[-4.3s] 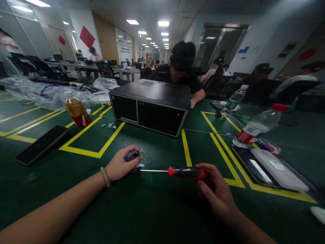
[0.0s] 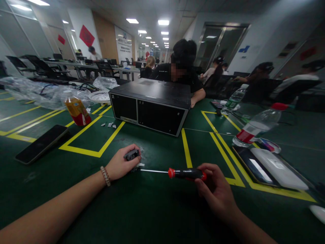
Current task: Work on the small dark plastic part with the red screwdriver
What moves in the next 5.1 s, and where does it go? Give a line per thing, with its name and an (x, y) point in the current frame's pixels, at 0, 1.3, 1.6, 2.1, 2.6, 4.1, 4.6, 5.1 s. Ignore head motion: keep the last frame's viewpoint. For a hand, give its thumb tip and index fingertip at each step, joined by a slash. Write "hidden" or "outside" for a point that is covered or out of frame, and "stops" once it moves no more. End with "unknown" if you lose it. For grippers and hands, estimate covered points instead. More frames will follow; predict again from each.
right hand: (196, 178)/(197, 169) (196, 174)/(197, 169) (197, 175)/(196, 170) (195, 174)/(194, 172) (196, 174)/(193, 167) (194, 175)/(191, 174) (194, 180)/(193, 166) (195, 175)/(192, 168)

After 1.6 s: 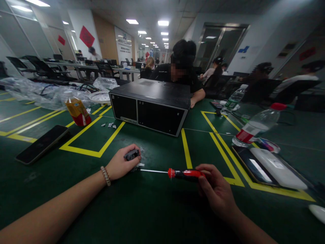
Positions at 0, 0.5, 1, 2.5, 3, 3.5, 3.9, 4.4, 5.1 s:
right hand: (197, 175)/(195, 170) (195, 174)/(194, 172) (196, 173)/(193, 167) (194, 175)/(191, 174) (194, 180)/(193, 166) (194, 175)/(192, 167) (193, 178)/(193, 169) (195, 178)/(195, 180) (194, 179)/(200, 167)

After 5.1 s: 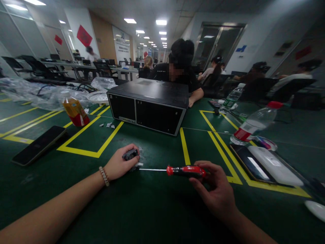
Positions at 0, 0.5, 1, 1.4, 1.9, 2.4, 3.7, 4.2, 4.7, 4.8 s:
red and black screwdriver: (179, 171) (179, 172) (179, 176) (179, 173) (179, 179) stops
right hand: (192, 177)/(198, 165) (192, 178)/(198, 165) (197, 173)/(196, 169) (197, 177)/(197, 167) (196, 175)/(196, 170) (195, 175)/(193, 174) (194, 175)/(192, 178) (194, 175)/(192, 177) (194, 174)/(191, 175) (194, 174)/(191, 175)

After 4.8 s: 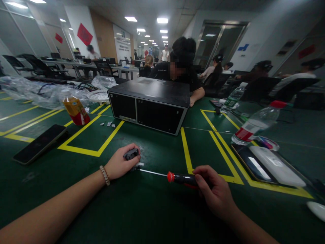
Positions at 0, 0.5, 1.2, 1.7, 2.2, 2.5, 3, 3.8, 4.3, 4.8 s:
red and black screwdriver: (180, 179) (180, 179) (180, 173) (180, 169) (180, 172) (180, 171) (180, 169) (180, 170) (180, 172) (180, 168)
right hand: (195, 174)/(192, 174) (198, 174)/(195, 175) (196, 173)/(197, 169) (196, 175)/(195, 163) (194, 173)/(195, 173) (194, 172)/(194, 168) (196, 175)/(195, 164) (195, 172)/(194, 167) (197, 172)/(195, 174) (196, 171)/(195, 162)

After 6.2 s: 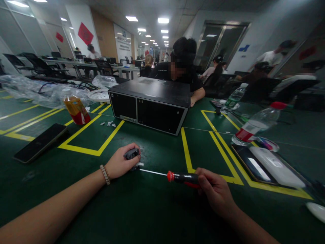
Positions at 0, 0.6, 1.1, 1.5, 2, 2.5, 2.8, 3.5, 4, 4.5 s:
red and black screwdriver: (180, 178) (180, 180) (180, 172) (181, 170) (180, 169) (181, 170) (181, 171) (181, 175) stops
right hand: (198, 174)/(198, 187) (202, 175)/(199, 190) (198, 174)/(197, 173) (196, 174)/(196, 166) (197, 176)/(197, 166) (195, 178)/(198, 171) (195, 177)/(196, 169) (196, 172)/(194, 170) (198, 172)/(195, 169) (194, 177)/(193, 172)

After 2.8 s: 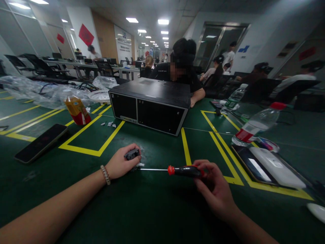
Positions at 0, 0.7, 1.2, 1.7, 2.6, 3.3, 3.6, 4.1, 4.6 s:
right hand: (195, 177)/(197, 169) (196, 172)/(194, 170) (198, 172)/(195, 169) (194, 177)/(193, 172) (192, 181)/(192, 169) (198, 173)/(193, 166) (196, 176)/(192, 167) (195, 177)/(192, 182) (195, 176)/(192, 172)

